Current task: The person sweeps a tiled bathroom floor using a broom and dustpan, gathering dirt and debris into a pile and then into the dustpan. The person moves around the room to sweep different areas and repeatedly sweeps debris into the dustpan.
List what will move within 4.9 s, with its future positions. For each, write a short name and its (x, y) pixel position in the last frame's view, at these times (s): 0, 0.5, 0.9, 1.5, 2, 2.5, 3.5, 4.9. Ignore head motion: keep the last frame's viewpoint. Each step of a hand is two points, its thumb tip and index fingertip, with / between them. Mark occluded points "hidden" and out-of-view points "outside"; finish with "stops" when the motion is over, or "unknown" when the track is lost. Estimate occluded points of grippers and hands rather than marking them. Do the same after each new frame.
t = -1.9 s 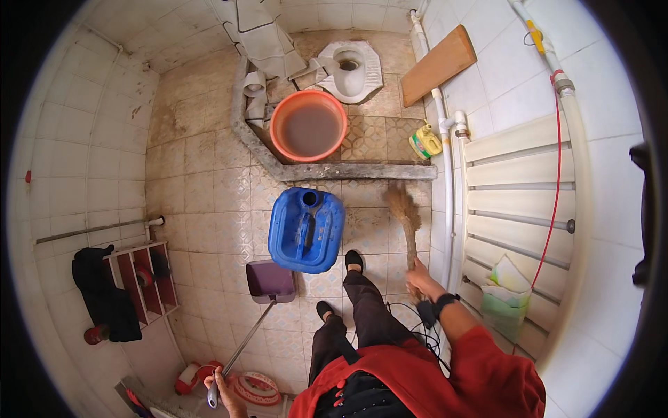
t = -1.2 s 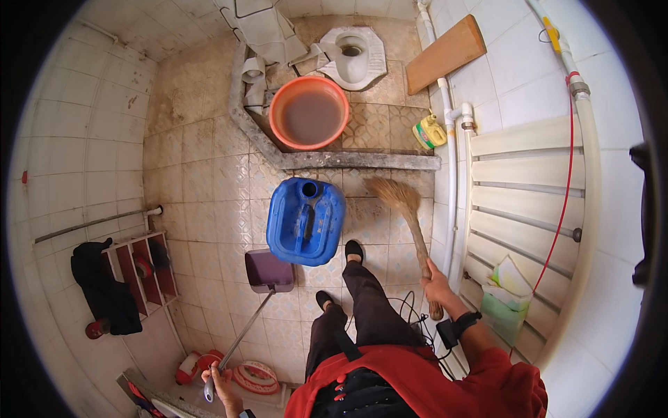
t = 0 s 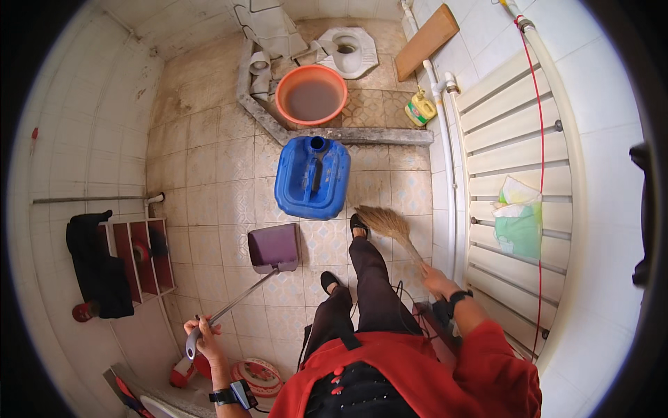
straw broom: (405, 242) (389, 213) (410, 253) (408, 254) (345, 276) (435, 267) (387, 268) (254, 186)
purple long-handled dustpan: (274, 250) (279, 256) (295, 263) (327, 268) (319, 274) (313, 277) (273, 298) (177, 291)
left hand: (200, 319)/(197, 323) (209, 337)/(207, 341) (222, 352)/(213, 343) (253, 328)/(248, 317) (260, 329)/(256, 315) (253, 330)/(249, 315) (249, 337)/(246, 325) (169, 348)/(168, 343)
right hand: (425, 278)/(423, 262) (396, 252)/(398, 236) (425, 299)/(429, 280) (419, 291)/(421, 278) (354, 307)/(354, 300) (446, 293)/(445, 288) (412, 291)/(412, 296) (259, 213)/(268, 205)

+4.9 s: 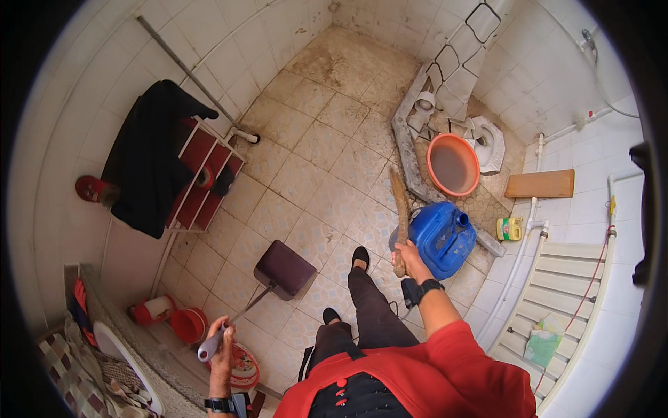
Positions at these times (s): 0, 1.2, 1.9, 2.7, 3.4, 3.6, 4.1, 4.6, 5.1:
straw broom: (402, 217) (395, 159) (381, 135) (371, 89) (388, 88) (380, 97) (387, 126) (338, 88) (346, 96)
purple long-handled dustpan: (284, 271) (319, 118) (326, 78) (335, 71) (332, 71) (331, 69) (317, 66) (303, 67) (301, 66)
left hand: (231, 329)/(226, 320) (209, 143)/(207, 144) (255, 85)/(254, 91) (266, 73)/(263, 79) (265, 74)/(261, 80) (265, 73)/(262, 78) (254, 69)/(253, 76) (234, 78)/(236, 84) (231, 81)/(233, 85)
right hand: (394, 243)/(399, 239) (386, 181)/(390, 181) (370, 152)/(378, 155) (379, 107)/(382, 110) (391, 112)/(397, 113) (377, 121)/(385, 121) (379, 143)/(378, 148) (341, 103)/(341, 107) (337, 112)/(341, 117)

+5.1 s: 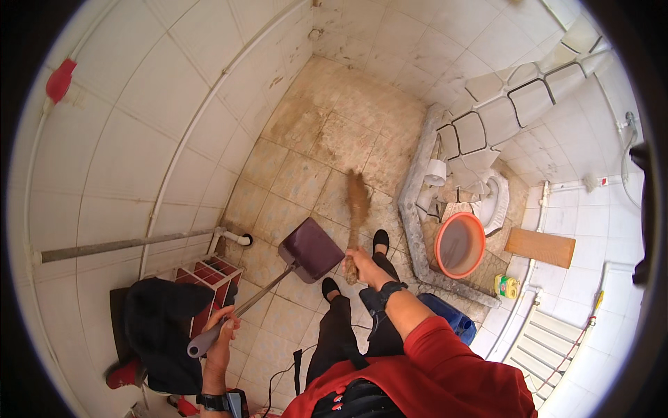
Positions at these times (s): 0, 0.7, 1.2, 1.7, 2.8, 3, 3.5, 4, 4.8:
straw broom: (356, 217) (395, 163) (445, 116) (439, 136) (412, 255) (416, 296) (430, 289) (430, 312) (489, 332)
purple long-handled dustpan: (310, 252) (341, 211) (338, 171) (338, 167) (344, 211) (348, 220) (352, 231) (353, 233) (366, 237)
left hand: (231, 321)/(232, 310) (261, 288)/(258, 286) (228, 229)/(233, 233) (231, 205)/(234, 208) (229, 207)/(231, 206) (237, 213)/(239, 212) (251, 213)/(249, 210) (249, 214)/(248, 212) (279, 225)/(264, 214)
right hand: (349, 250)/(352, 246) (400, 185)/(399, 186) (444, 147)/(450, 136) (438, 167)/(443, 159) (399, 303)/(409, 289) (401, 340)/(409, 328) (406, 344)/(416, 332) (406, 364)/(416, 353) (447, 380)/(450, 373)

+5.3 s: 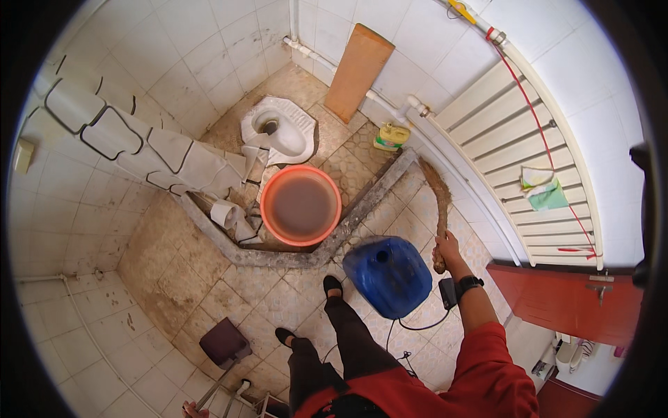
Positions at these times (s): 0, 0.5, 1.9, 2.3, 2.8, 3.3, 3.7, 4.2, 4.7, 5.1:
straw broom: (443, 209) (419, 203) (380, 250) (350, 296) (329, 313) (350, 340) (299, 326) (202, 320) (229, 333) (261, 326)
purple long-handled dustpan: (225, 345) (227, 338) (214, 372) (219, 372) (224, 366) (214, 363) (196, 369) (179, 373) (167, 378) (169, 366)
left hand: (189, 405)/(188, 403) (191, 405)/(192, 403) outside/(189, 414) outside/(193, 412) outside/(193, 414) outside/(180, 412) outside/(188, 417) outside outside outside/(164, 416)
right hand: (435, 238)/(440, 230) (429, 237)/(429, 228) (390, 281)/(391, 268) (381, 337)/(377, 312) (356, 348)/(353, 336) (377, 359)/(374, 360) (298, 338)/(298, 342) (205, 328)/(208, 332) (258, 353)/(263, 349) (270, 345)/(273, 342)

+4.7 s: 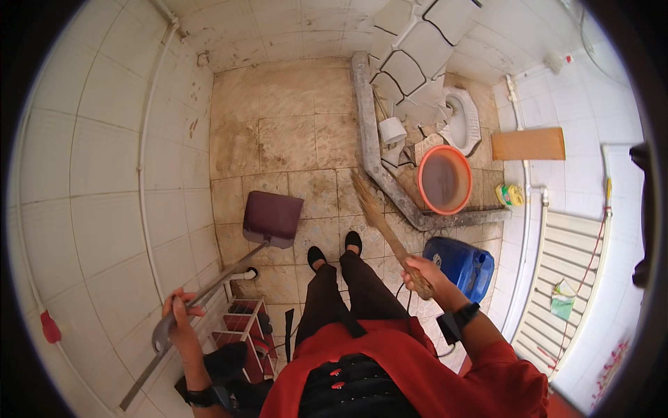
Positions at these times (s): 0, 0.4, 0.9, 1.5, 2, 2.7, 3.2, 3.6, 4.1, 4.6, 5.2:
straw broom: (381, 225) (405, 239) (354, 190) (301, 169) (344, 132) (366, 86) (365, 65) (333, 56) (338, 67) (346, 69) (335, 76)
purple long-handled dustpan: (272, 219) (272, 206) (270, 202) (245, 188) (228, 181) (244, 166) (245, 163) (240, 157) (238, 153) (234, 144) (224, 157)
left hand: (179, 300)/(182, 292) (186, 268)/(190, 262) (175, 258)/(181, 255) (164, 253)/(171, 251) (159, 250)/(168, 248) (167, 238)/(175, 241) (173, 242)/(182, 243) (174, 244)/(184, 245) (172, 237)/(183, 242) (192, 198)/(199, 205) (169, 252)/(179, 251)
right hand: (407, 260)/(404, 260) (401, 260)/(401, 259) (355, 220)/(355, 224) (283, 187)/(284, 194) (349, 154)/(349, 160) (385, 127)/(389, 121) (376, 97)/(379, 87) (361, 87)/(364, 80) (374, 92)/(373, 83) (383, 92)/(381, 88) (370, 85)/(372, 86)

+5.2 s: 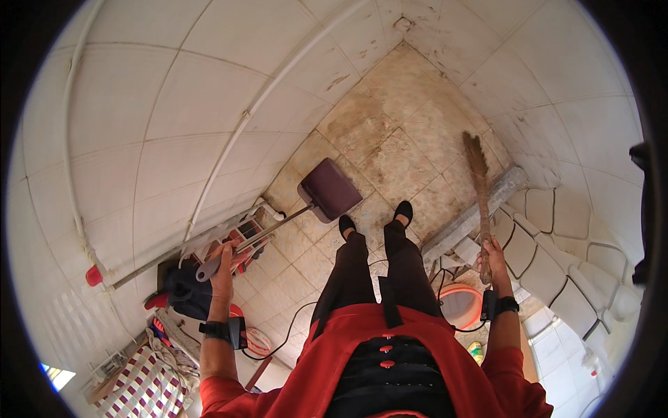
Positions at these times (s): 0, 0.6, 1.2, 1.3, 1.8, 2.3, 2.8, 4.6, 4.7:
straw broom: (481, 193) (470, 210) (360, 191) (365, 191) (367, 190) (447, 213) (400, 200) (381, 203) (392, 208)
purple long-handled dustpan: (329, 191) (311, 190) (295, 204) (291, 205) (295, 198) (309, 197) (289, 202) (277, 224) (278, 223)
left hand: (226, 246)/(234, 242) (218, 256)/(228, 251) (241, 233)/(245, 229) (240, 241)/(245, 236) (222, 239)/(230, 234) (221, 233)/(231, 232) (237, 231)/(243, 237) (209, 277)/(216, 273) (208, 278)/(216, 275)
right hand: (486, 242)/(489, 235) (470, 270)/(478, 257) (406, 235)/(396, 213) (401, 230)/(392, 209) (416, 242)/(414, 219) (464, 283)/(468, 267) (430, 282)/(435, 256) (381, 239)/(381, 241) (392, 242)/(392, 244)

